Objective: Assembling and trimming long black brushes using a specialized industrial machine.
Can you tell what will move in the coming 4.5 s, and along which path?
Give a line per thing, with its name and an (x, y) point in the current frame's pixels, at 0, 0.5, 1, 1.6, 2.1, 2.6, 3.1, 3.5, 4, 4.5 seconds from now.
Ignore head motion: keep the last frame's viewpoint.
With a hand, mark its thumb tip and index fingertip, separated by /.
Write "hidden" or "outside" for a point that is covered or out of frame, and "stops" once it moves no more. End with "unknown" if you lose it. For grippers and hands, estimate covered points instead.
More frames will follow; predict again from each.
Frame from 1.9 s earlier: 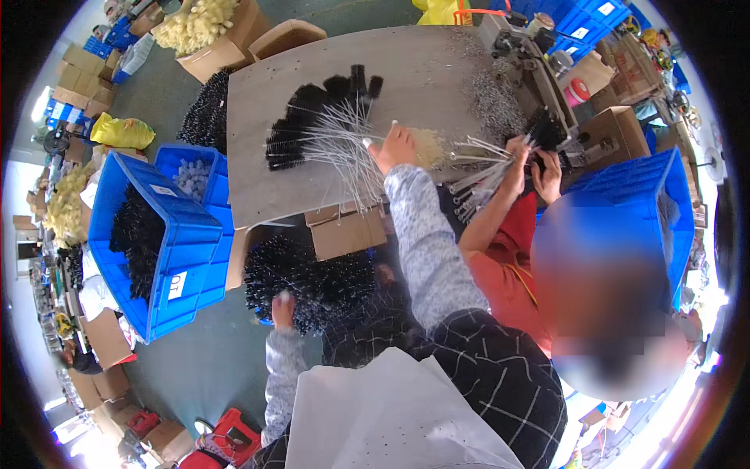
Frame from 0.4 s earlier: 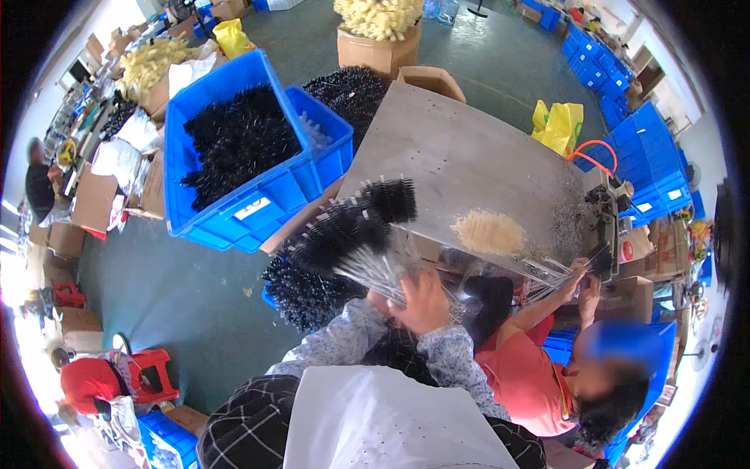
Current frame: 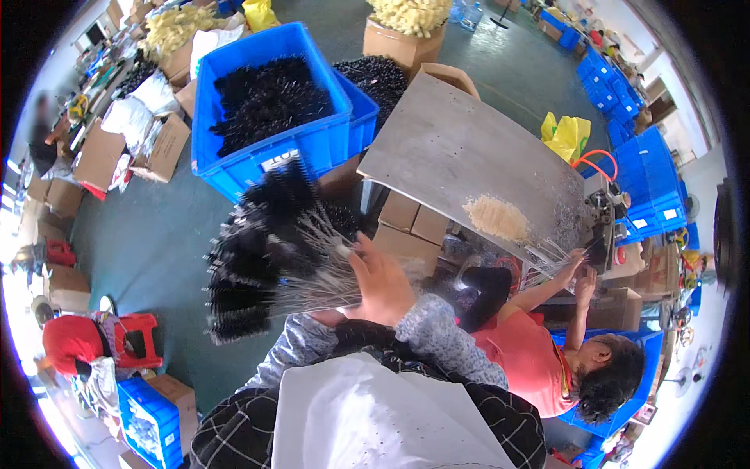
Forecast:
large bundle of black wire-stem brushes: (287, 260) (244, 315) (247, 340) (236, 350) (241, 354) (247, 367) (248, 360) (247, 365) (233, 394) (212, 413)
left hand: (322, 269)/(346, 256) (269, 340)/(294, 320) (263, 340)/(282, 337) (245, 322)/(260, 343) (233, 314)/(251, 334) (228, 342)/(247, 356) (232, 323)/(247, 335) (229, 334)/(246, 341) (216, 374)/(230, 373) (211, 389)/(223, 385)
right hand: (348, 305)/(349, 250) (307, 334)/(286, 301) (301, 347)/(278, 312) (290, 362)/(262, 329) (322, 353)/(307, 331) (381, 340)/(350, 346) (390, 274)/(367, 276) (371, 266)/(357, 264) (297, 112)/(297, 106) (297, 111)/(296, 107)

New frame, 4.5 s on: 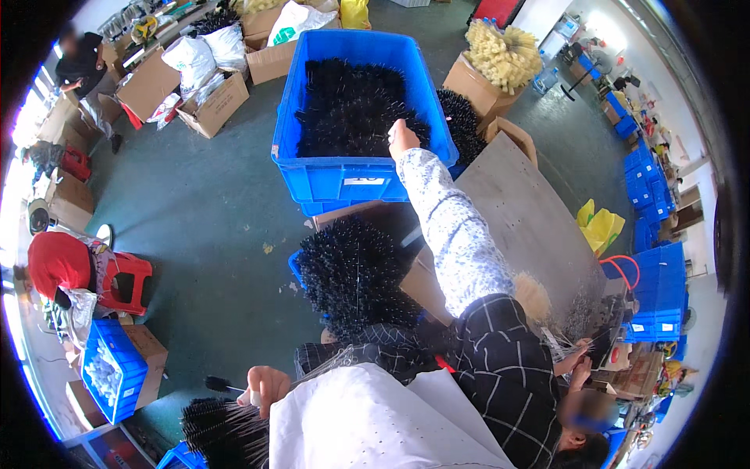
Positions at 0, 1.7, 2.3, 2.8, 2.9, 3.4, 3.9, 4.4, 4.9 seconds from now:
large bundle of black wire-stem brushes: (234, 428) (294, 392) (280, 392) (293, 368) (291, 368) (258, 387) (243, 402) outside outside
small bundle of black wire-stem brushes: hidden (547, 352) (547, 352) (547, 352) (547, 352) (525, 314) (502, 333) (428, 436) hidden
left hand: (237, 401)/(255, 402) (351, 350)/(347, 374) (314, 349)/(331, 370) (321, 331)/(318, 356) (321, 339)/(321, 360) (275, 360)/(290, 379) (279, 385)/(287, 400) (337, 468)/(342, 468) outside
right hand: (394, 135)/(396, 131) (425, 338)/(425, 312) (422, 156)/(433, 150) (525, 362)/(547, 361) (503, 361)/(532, 358) (493, 330)/(521, 339) (466, 355)/(474, 352) (421, 430)/(425, 413) outside

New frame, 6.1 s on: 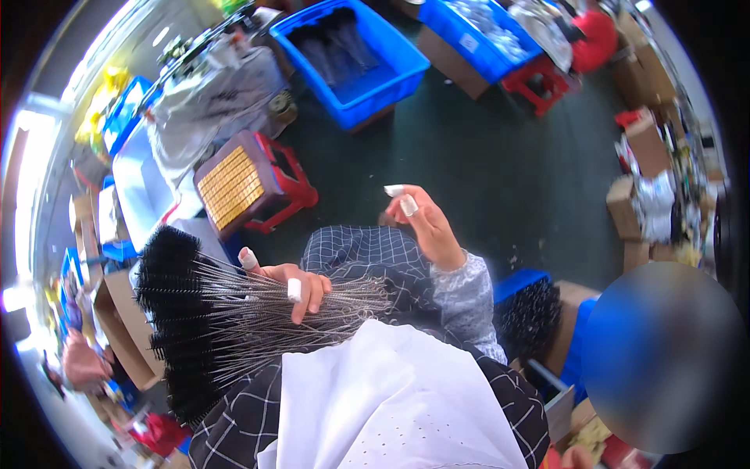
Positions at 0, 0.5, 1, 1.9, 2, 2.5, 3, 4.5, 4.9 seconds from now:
large bundle of black wire-stem brushes: (240, 314) (196, 187) (165, 125) (156, 108) (155, 98) (142, 67) (125, 72) hidden hidden
white woven sack sheet: (217, 111) (217, 111) (217, 111) (217, 111) (217, 115) (181, 70) (209, 90) (247, 121) (247, 121)
left hand: (247, 246)/(294, 306) (193, 146)/(232, 184) (171, 114)/(195, 117) (169, 114)/(184, 91) (169, 102)/(185, 80) (155, 67)/(173, 53) (134, 66)/(152, 64) (171, 50)/(169, 61) (179, 46)/(176, 56)
right hand: (401, 210)/(395, 197) (362, 154)/(365, 153) (331, 125)/(331, 128) (274, 104)/(274, 112) (272, 99)/(268, 103) (201, 24)/(197, 31) (212, 52)/(211, 59) (276, 184)/(273, 194) (288, 172)/(283, 183)

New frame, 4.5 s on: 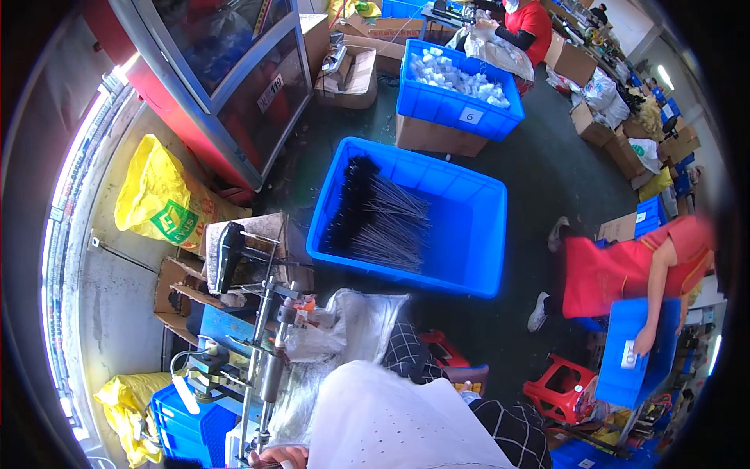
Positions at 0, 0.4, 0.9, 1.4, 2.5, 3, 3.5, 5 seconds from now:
large bundle of black wire-stem brushes: hidden hidden outside outside outside outside outside (325, 468)
white woven sack sheet: (334, 346) (334, 346) (334, 346) (326, 355) (319, 403) stops
left hand: (264, 425)/(304, 445) (273, 414)/(312, 435) (327, 456)/(362, 465) outside outside (299, 468)/outside (269, 454)/(267, 455) (340, 457)/(331, 451)
right hand: (458, 384)/(456, 390) (462, 370)/(459, 378) (467, 335)/(469, 337) (394, 383)/(376, 381) (359, 434)/(345, 438) (342, 458)/(324, 466) (356, 459)/(326, 466) (345, 440)/(320, 444)

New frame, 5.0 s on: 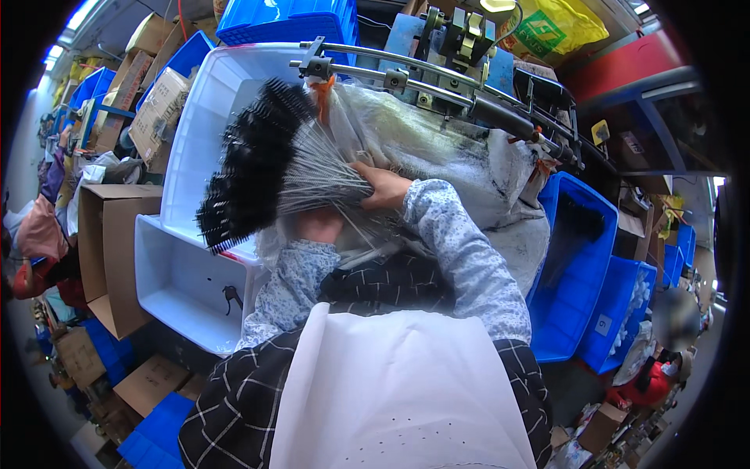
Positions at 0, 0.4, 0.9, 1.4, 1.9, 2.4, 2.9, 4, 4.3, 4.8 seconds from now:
large bundle of black wire-stem brushes: (291, 174) (294, 169) (293, 172) (297, 170) (275, 181) (293, 177) (300, 167) (296, 172) stops
white woven sack sheet: (434, 170) (434, 170) (416, 175) (419, 170) (424, 189) stops
left hand: (306, 195)/(318, 183) (301, 216)/(324, 212) (363, 253)/(371, 239) (418, 281)/(427, 246) (353, 193)/(344, 152) (346, 187)/(341, 153) (356, 179)/(345, 144) (377, 214)/(388, 180) (381, 208)/(390, 182) (379, 204)/(391, 182)
right hand: (362, 203)/(346, 167) (364, 196)/(349, 162) (365, 191)/(345, 161) (366, 197)/(348, 160) (351, 201)/(337, 169) (432, 191)/(444, 166) (519, 177)/(514, 174) (535, 169)/(535, 163) (535, 175)/(536, 169) (431, 244)/(442, 218)

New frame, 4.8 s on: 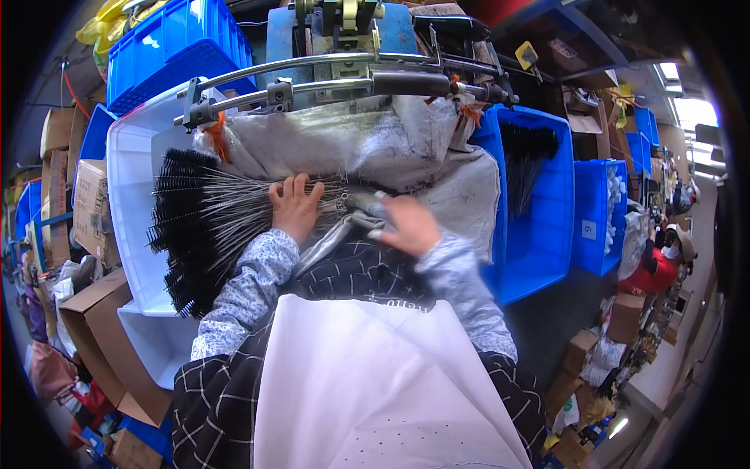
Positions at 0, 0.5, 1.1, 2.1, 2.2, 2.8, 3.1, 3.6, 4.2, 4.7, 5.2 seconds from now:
large bundle of black wire-stem brushes: (229, 220) (221, 221) (223, 223) (216, 232) (217, 233) (231, 225) (239, 214) stops
white woven sack sheet: (357, 176) (371, 188) (373, 186) (354, 171) stops
single black wire-stem brush: hidden hidden hidden hidden hidden (351, 3) (453, 72) (412, 37) (410, 28) (404, 28) (374, 26)
left hand: (317, 212)/(320, 188) (311, 212)/(319, 193) (312, 212)/(318, 191) (170, 229)/(180, 221) (171, 227)/(181, 218) (175, 229)/(176, 209) (129, 227)/(130, 210) (157, 208)/(151, 206) (152, 190)/(150, 181) (144, 178)/(145, 177) (155, 187)/(150, 184)
right hand: (383, 232)/(384, 202) (414, 271)/(403, 257) (499, 170)/(510, 167) (227, 191)/(214, 184) (229, 189)/(217, 184) (347, 70)/(333, 37) (457, 85)/(455, 61) (412, 40)/(409, 30) (413, 33)/(406, 18) (418, 47)/(425, 28) (388, 44)/(395, 24)

